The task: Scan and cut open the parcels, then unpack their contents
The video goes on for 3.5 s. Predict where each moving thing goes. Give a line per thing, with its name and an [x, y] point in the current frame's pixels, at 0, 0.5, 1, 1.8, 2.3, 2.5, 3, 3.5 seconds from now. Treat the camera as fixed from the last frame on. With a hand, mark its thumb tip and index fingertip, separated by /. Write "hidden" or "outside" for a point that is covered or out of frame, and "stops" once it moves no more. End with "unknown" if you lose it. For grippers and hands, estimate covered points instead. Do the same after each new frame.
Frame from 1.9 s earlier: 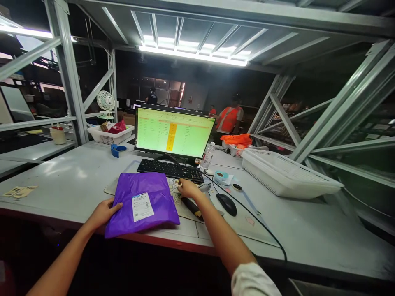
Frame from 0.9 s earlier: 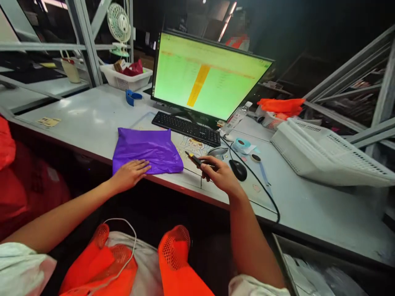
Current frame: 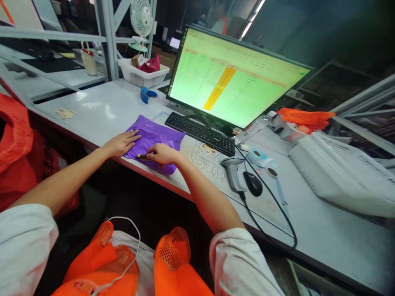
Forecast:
purple plastic mailer bag: [156, 141] [159, 146] [158, 144] [163, 171] [178, 180] [174, 175] [173, 166] [172, 196]
black and yellow utility knife: [147, 156] [222, 185] [228, 191] stops
white plastic product pouch: hidden hidden hidden [172, 151] [183, 158] [188, 154] [170, 179] [168, 183]
left hand: [135, 144]/[140, 136] [139, 147]/[142, 139] [163, 161]/[161, 159] [158, 135]/[154, 140] [178, 156]/[179, 147] [188, 183]/[187, 173] [163, 211]/[150, 210] [182, 178]/[176, 157]
right hand: [147, 156]/[145, 159] [220, 185]/[215, 185] [205, 176]/[203, 169] [178, 162]/[177, 168] [188, 166]/[188, 174] [185, 166]/[185, 173] [187, 169]/[185, 170] [184, 179]/[187, 173]

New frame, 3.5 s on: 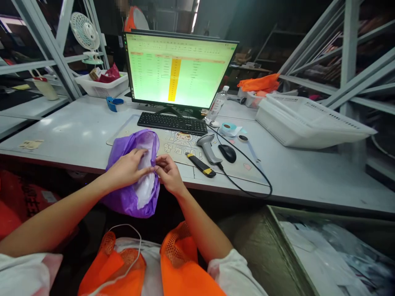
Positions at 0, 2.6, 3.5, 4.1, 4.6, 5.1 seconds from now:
purple plastic mailer bag: [131, 181] [292, 232] stops
grey barcode scanner: [208, 148] [208, 148] [205, 139] [191, 144] [204, 143] [207, 141]
white plastic product pouch: [145, 177] [121, 145] [132, 158] stops
left hand: [154, 168]/[148, 152] [134, 109]/[129, 112] [167, 173]/[168, 163] [167, 170]/[169, 162] unknown
right hand: [154, 167]/[157, 162] [309, 211]/[306, 212] [200, 144]/[204, 148] [189, 150]/[195, 153] [200, 141]/[208, 135] [182, 133]/[187, 127]

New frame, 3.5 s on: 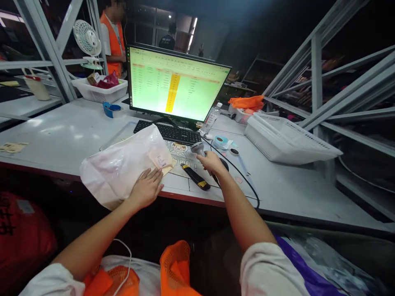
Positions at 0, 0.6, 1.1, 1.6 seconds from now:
grey barcode scanner: [201, 151] [187, 155] [198, 155] [202, 153]
right hand: [195, 156]/[199, 160] [186, 162]/[191, 165] [195, 152]/[203, 147] [178, 144]/[182, 137]

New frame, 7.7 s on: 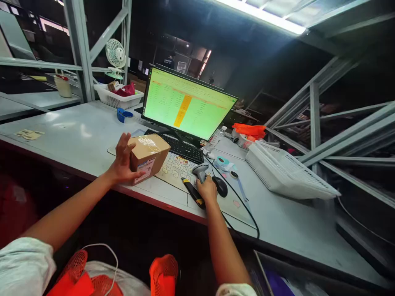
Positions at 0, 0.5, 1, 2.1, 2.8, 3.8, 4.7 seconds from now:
black and yellow utility knife: [193, 193] [193, 193] [193, 193] [193, 193] [193, 193] [183, 165] [183, 173]
grey barcode scanner: [201, 173] [185, 198] [193, 171] hidden [207, 174] stops
brown cardboard box: [147, 157] [147, 156] [145, 155] [128, 150] [130, 152] [144, 162] [141, 164]
left hand: [145, 171]/[135, 145] [142, 178]/[123, 151] [138, 175]/[117, 146] [127, 167]/[105, 141] [127, 165]/[106, 142] [133, 175]/[126, 149] [118, 165]/[126, 149]
right hand: [199, 179]/[206, 176] [184, 207]/[181, 197] [191, 178]/[192, 174] [188, 159]/[189, 158] [181, 171]/[183, 167] [172, 149]/[174, 156] [173, 156]/[175, 162]

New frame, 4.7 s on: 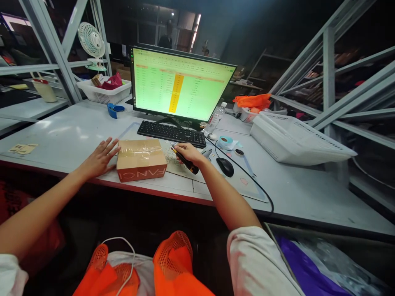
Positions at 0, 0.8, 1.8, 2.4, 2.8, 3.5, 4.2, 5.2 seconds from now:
black and yellow utility knife: [186, 161] [183, 167] [207, 189] [188, 174] [181, 168] [181, 148] [166, 160] [142, 158]
brown cardboard box: [141, 160] hidden [169, 164] [152, 165] [146, 164] [144, 164] [144, 166] [145, 168]
right hand: [172, 146]/[174, 152] [166, 152]/[168, 158] [202, 170]/[201, 170] [177, 158]/[176, 153] [169, 155]/[165, 151] [175, 152]/[171, 148] [163, 159]/[162, 163] [144, 155]/[148, 151]

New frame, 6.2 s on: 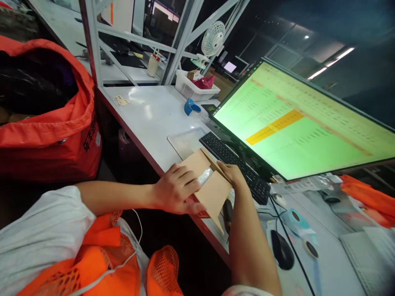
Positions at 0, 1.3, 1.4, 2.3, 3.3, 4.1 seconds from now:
right hand: [217, 162]/[217, 171] [269, 230]/[244, 210] [258, 237]/[240, 221] [208, 251]/[205, 247] [192, 243]/[188, 238] [195, 257]/[189, 259]

